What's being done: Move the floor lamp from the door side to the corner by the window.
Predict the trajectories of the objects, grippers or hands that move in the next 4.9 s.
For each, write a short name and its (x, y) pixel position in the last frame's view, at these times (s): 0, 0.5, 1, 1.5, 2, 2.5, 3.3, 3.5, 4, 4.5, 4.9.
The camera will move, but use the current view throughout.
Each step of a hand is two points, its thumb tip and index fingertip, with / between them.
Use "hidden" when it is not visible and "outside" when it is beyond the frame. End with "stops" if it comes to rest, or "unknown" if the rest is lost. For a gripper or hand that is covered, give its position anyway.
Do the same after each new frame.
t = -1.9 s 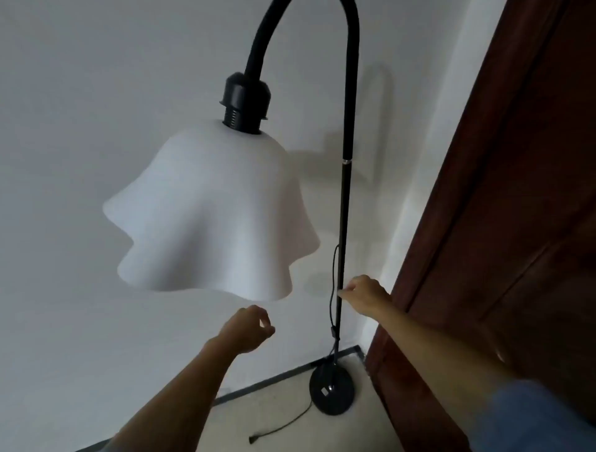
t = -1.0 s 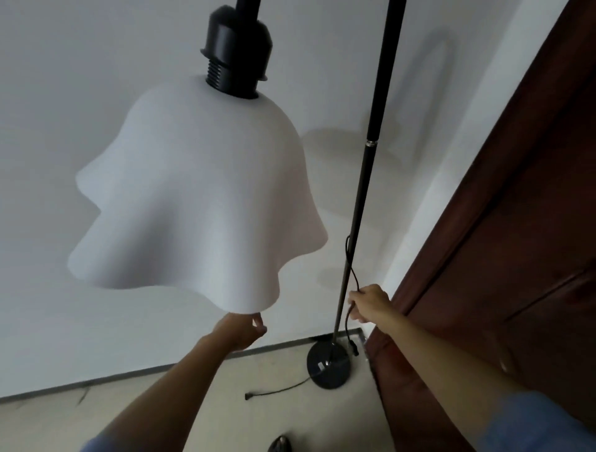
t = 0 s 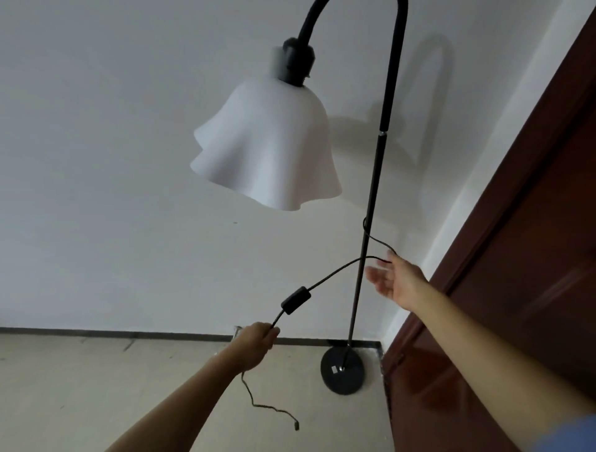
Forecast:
black floor lamp with white wavy shade: (381, 149) (381, 149) (381, 149) (381, 149) (381, 149) (381, 149) (249, 151) (149, 148) outside outside outside
black power cord with switch and plug: (312, 288) (266, 307) (282, 278) (252, 328) (248, 328) (284, 327) (264, 324) (188, 343) outside outside outside
left hand: (278, 328)/(270, 347) (257, 313)/(242, 332) (205, 321)/(200, 345) (210, 301)/(205, 323) (196, 333)/(190, 359) (228, 324)/(220, 340) (194, 317)/(195, 332) (120, 350)/(121, 366) outside outside outside
right hand: (384, 253)/(374, 266) (287, 319)/(279, 297) (373, 270)/(377, 282) (277, 343)/(276, 306) (294, 323)/(291, 339) (366, 247)/(377, 248) (247, 187)/(267, 202) (164, 190)/(188, 203) outside outside outside

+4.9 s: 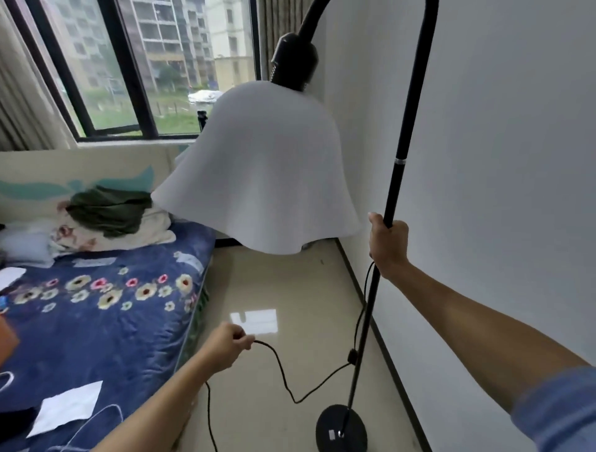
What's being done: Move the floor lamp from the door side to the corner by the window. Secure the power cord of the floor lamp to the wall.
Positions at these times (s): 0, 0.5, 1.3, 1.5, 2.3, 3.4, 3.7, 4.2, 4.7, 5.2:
black floor lamp with white wavy shade: (397, 178) (356, 137) (336, 119) (335, 116) (324, 125) (314, 191) stops
black power cord with switch and plug: (298, 402) (276, 248) (292, 186) (291, 175) (301, 158) (317, 178) (328, 196) (334, 220) (347, 222) (344, 216)
left hand: (254, 336)/(248, 352) (255, 225)/(250, 227) (277, 172)/(274, 173) (278, 164)/(275, 164) (285, 156)/(284, 155) (309, 178)/(308, 176) (321, 198)/(321, 198) (328, 231)/(328, 232) (337, 241)/(337, 243) (335, 240)/(336, 241)
right hand: (371, 214)/(385, 237) (335, 155)/(337, 168) (320, 126)/(324, 131) (318, 120)/(321, 124) (313, 121)/(317, 121) (340, 177)/(340, 180) (343, 206)/(343, 208) (339, 240)/(340, 244) (345, 250)/(346, 253) (346, 232)/(345, 233)

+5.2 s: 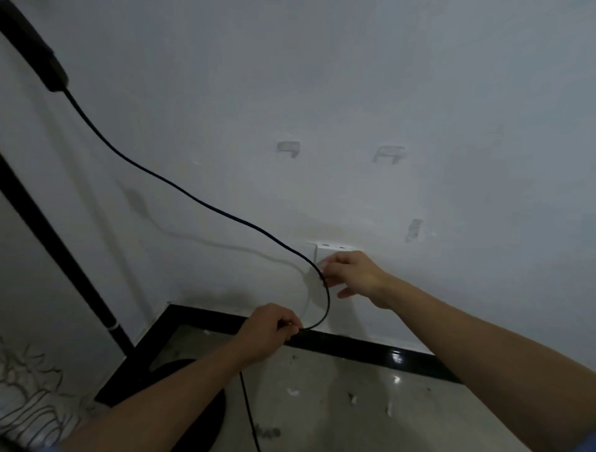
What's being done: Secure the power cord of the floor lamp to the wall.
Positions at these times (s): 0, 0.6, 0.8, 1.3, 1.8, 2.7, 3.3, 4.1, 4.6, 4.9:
black power cord with switch and plug: (237, 220) (232, 209) (219, 197) (217, 190) (219, 169) (307, 151) (312, 151) (323, 147) (334, 149) (333, 148)
left hand: (296, 325)/(299, 328) (274, 212)/(269, 204) (250, 188)/(257, 189) (246, 172)/(247, 172) (241, 158)/(241, 155) (352, 183)/(349, 180) (356, 174)/(361, 175) (363, 255)/(370, 254) (411, 294)/(424, 307) (411, 290)/(423, 303)
right hand: (322, 265)/(319, 270) (337, 224)/(337, 239) (323, 204)/(321, 215) (299, 127)/(301, 135) (314, 184)/(317, 186) (406, 190)/(406, 188) (407, 144)/(406, 150) (414, 204)/(429, 221) (416, 219)/(416, 214) (411, 216)/(419, 219)

